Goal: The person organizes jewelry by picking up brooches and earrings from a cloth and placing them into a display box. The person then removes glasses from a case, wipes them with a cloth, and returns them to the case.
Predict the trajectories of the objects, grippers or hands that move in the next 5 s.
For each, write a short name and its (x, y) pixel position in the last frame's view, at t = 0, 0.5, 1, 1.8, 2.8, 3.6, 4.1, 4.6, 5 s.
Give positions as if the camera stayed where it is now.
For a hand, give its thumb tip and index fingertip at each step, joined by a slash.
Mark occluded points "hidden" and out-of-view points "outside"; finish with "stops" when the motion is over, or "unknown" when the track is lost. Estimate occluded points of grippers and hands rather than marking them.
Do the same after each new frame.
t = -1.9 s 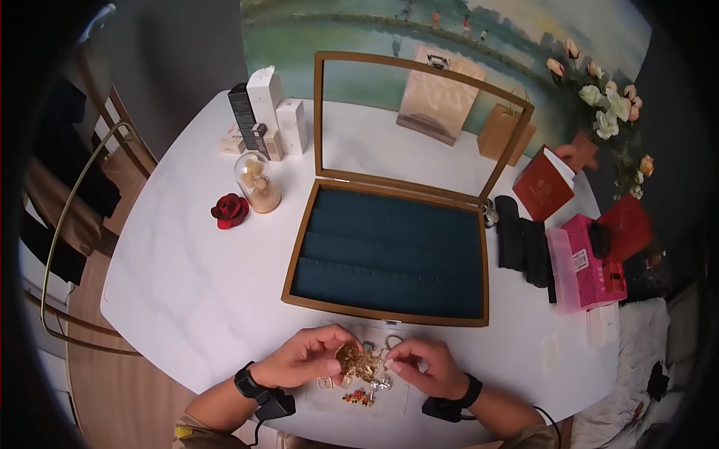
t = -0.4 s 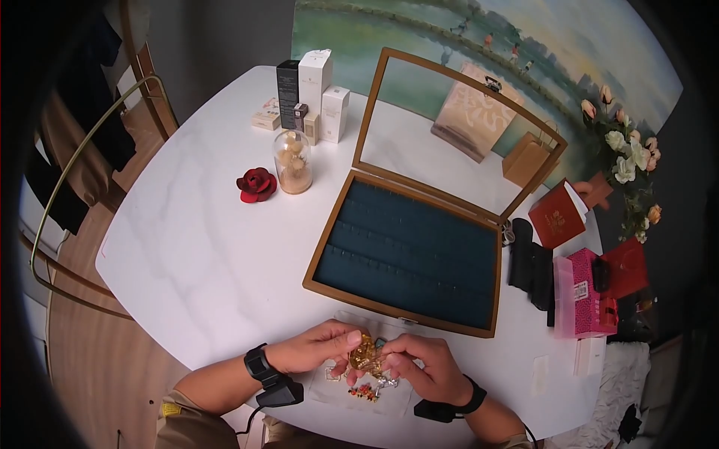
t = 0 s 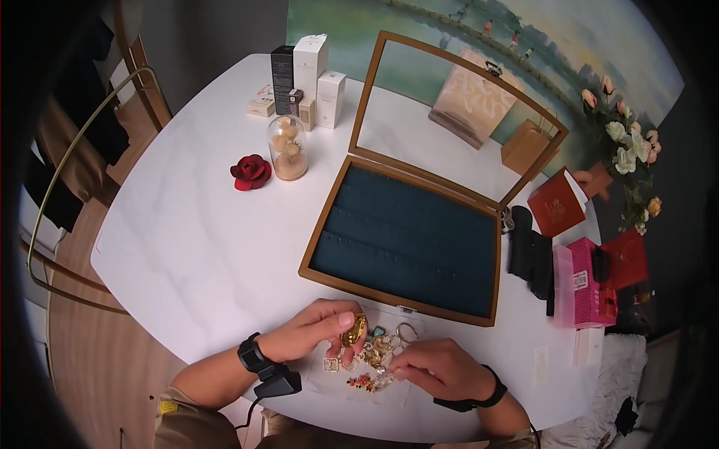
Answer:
gold flower brooch: (354, 330) (359, 318) (368, 324) (356, 317) (342, 320) (352, 295) (346, 288) (378, 179) (356, 178)
left hand: (348, 314)/(362, 338) (355, 335)/(371, 308) (368, 348)/(379, 308) (364, 331)/(359, 299) (327, 306)/(362, 285) (338, 298)/(353, 296) (344, 297)/(346, 290) (278, 220)/(282, 220) (291, 215)/(295, 212)
right hand: (398, 374)/(394, 369) (401, 383)/(400, 377) (398, 368)/(403, 350) (358, 330)/(368, 305) (348, 340)/(336, 299) (347, 317)/(352, 275) (345, 304)/(339, 269) (377, 192)/(372, 166) (360, 191)/(347, 168)

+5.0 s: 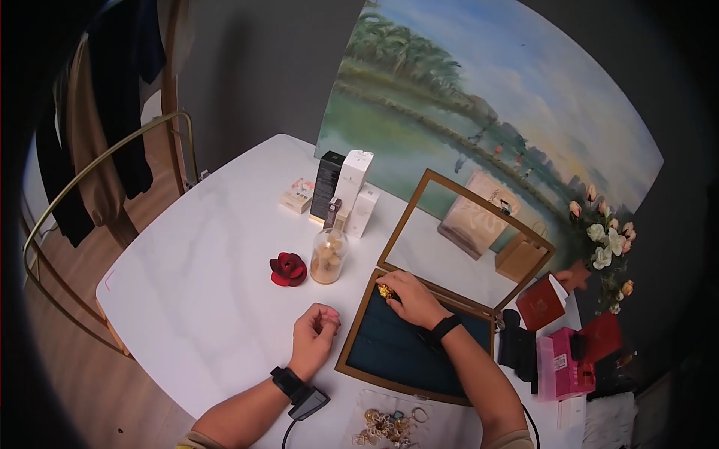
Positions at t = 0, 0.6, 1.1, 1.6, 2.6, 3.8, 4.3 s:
left hand: (333, 318)/(336, 316) (335, 319)/(339, 319) (335, 320)/(339, 319) (335, 319)/(340, 320) (376, 412)/(383, 408) (381, 431)/(387, 411) (386, 427)/(382, 411)
right hand: (388, 301)/(379, 281) (387, 298)/(388, 283) (388, 298)/(389, 281) (388, 297)/(391, 284) (444, 431)/(445, 416) (422, 446)/(422, 433) outside

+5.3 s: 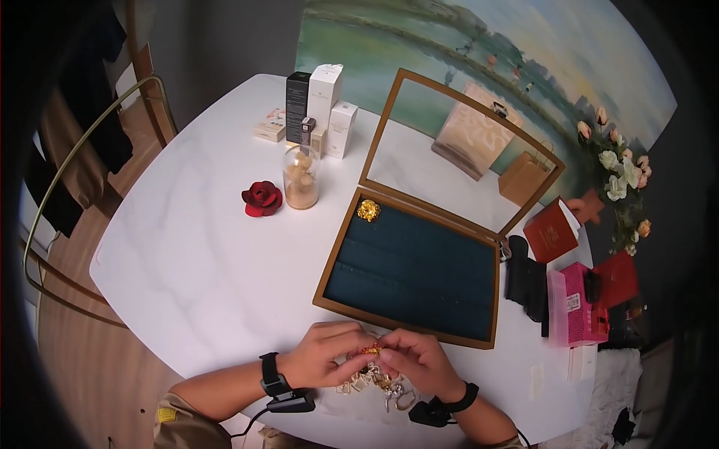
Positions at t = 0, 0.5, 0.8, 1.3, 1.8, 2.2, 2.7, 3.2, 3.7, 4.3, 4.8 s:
red and orange brooch: (372, 350) (372, 351) (373, 352) (375, 353) (377, 350) (384, 324) (403, 219) (393, 218) stops
left hand: (370, 357)/(377, 347) (368, 355)/(367, 346) (377, 366)/(376, 345) (376, 365)/(373, 347) (377, 364)/(374, 346) (371, 352)/(371, 324) (359, 328)/(360, 312) (357, 326)/(359, 315) (357, 325)/(359, 316) (357, 323)/(359, 316) (366, 382)/(380, 351)
right hand: (381, 358)/(371, 349) (373, 355)/(381, 347) (385, 362)/(388, 346) (386, 361)/(386, 345) (387, 358)/(387, 343) (396, 335)/(396, 323) (407, 227)/(412, 215) (397, 225)/(400, 214) (400, 226)/(403, 215) (404, 225)/(408, 212) (450, 342)/(443, 338)

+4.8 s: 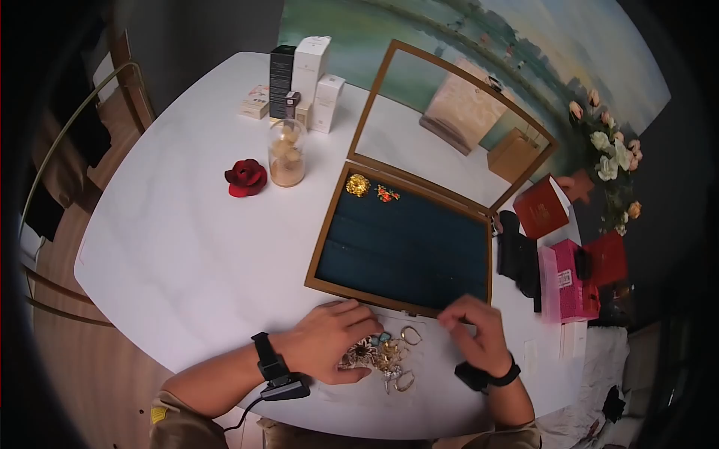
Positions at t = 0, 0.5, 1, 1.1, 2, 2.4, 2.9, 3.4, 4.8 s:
small white and gold brooch: hidden hidden hidden hidden (383, 361) (391, 355) (385, 349) (376, 328) (419, 201)
left hand: (366, 365)/(378, 332) (366, 369)/(371, 332) (357, 360)/(356, 336) (357, 359)/(357, 340) (361, 364)/(361, 339) (362, 364)/(360, 338) (375, 353)/(373, 348) (364, 335)/(365, 339) (350, 329)/(354, 328)
right hand: (450, 320)/(442, 316) (439, 350)/(433, 356) (417, 362)/(419, 359) (401, 370)/(405, 360) (385, 372)/(389, 367) (398, 368)/(404, 364) (393, 352)/(383, 341) (385, 333)/(381, 331) (427, 194)/(428, 197)

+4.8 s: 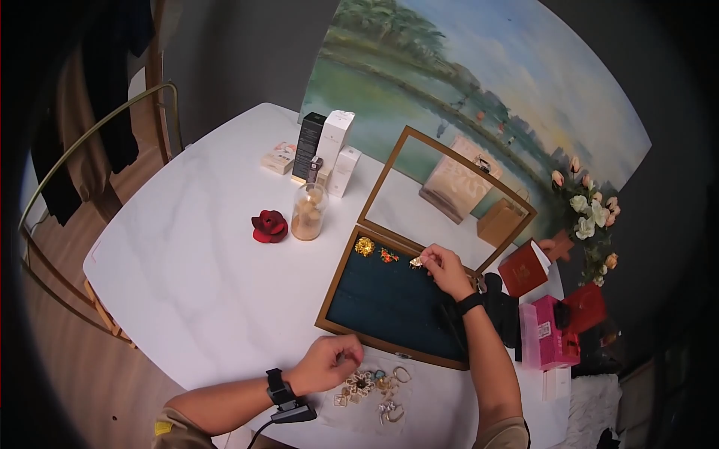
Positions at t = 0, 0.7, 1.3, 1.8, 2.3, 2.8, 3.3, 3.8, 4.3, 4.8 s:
silver pearl brooch: (385, 409) (385, 409) (385, 409) (385, 409) (385, 409) (384, 408) (383, 410) (388, 403) (399, 391) (423, 369)
openwork flower brooch with dark center: (361, 384) (361, 384) (361, 384) (362, 383) (361, 381) (366, 378) (373, 410) (368, 402) (365, 392) (371, 387)
left hand: (353, 363)/(357, 362) (352, 354)/(358, 356) (371, 389)/(369, 368) (357, 397)/(362, 373) (361, 393)/(360, 370) (369, 394)/(366, 370) (371, 419)/(375, 399) (379, 411)/(375, 397) (376, 397)/(380, 385) (374, 394)/(379, 381)
right hand: (422, 257)/(423, 260) (413, 261)/(413, 264) (426, 260)/(424, 260) (429, 367)/(427, 359) (401, 410)/(403, 398) (390, 410)/(401, 399) (387, 409)/(397, 401) (393, 407)/(400, 403) (409, 389)/(407, 389) (432, 367)/(426, 366)

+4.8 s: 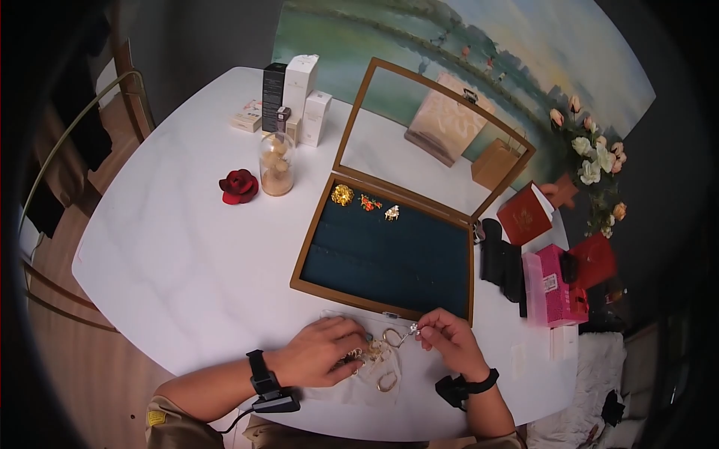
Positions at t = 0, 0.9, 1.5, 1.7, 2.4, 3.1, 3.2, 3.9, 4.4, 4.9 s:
silver pearl brooch: (415, 330) (360, 331) (358, 328) (358, 330) (360, 347) (359, 344) (360, 343) (360, 343) (364, 352) (366, 353)
left hand: (359, 362)/(363, 348) (356, 347)/(353, 346) (352, 338)/(348, 335) (352, 336)/(347, 331) (344, 343)/(354, 338) (348, 351)/(344, 346) (349, 351)/(345, 346) (347, 348)/(343, 345) (349, 352)/(348, 348) (352, 354)/(349, 349)
right hand: (423, 328)/(417, 327) (366, 333)/(365, 327) (369, 328)/(364, 332) (368, 326)/(363, 335) (366, 332)/(361, 343) (363, 334)/(356, 344) (365, 333)/(357, 342) (367, 333)/(360, 345) (363, 337)/(358, 353) (363, 337)/(359, 352)

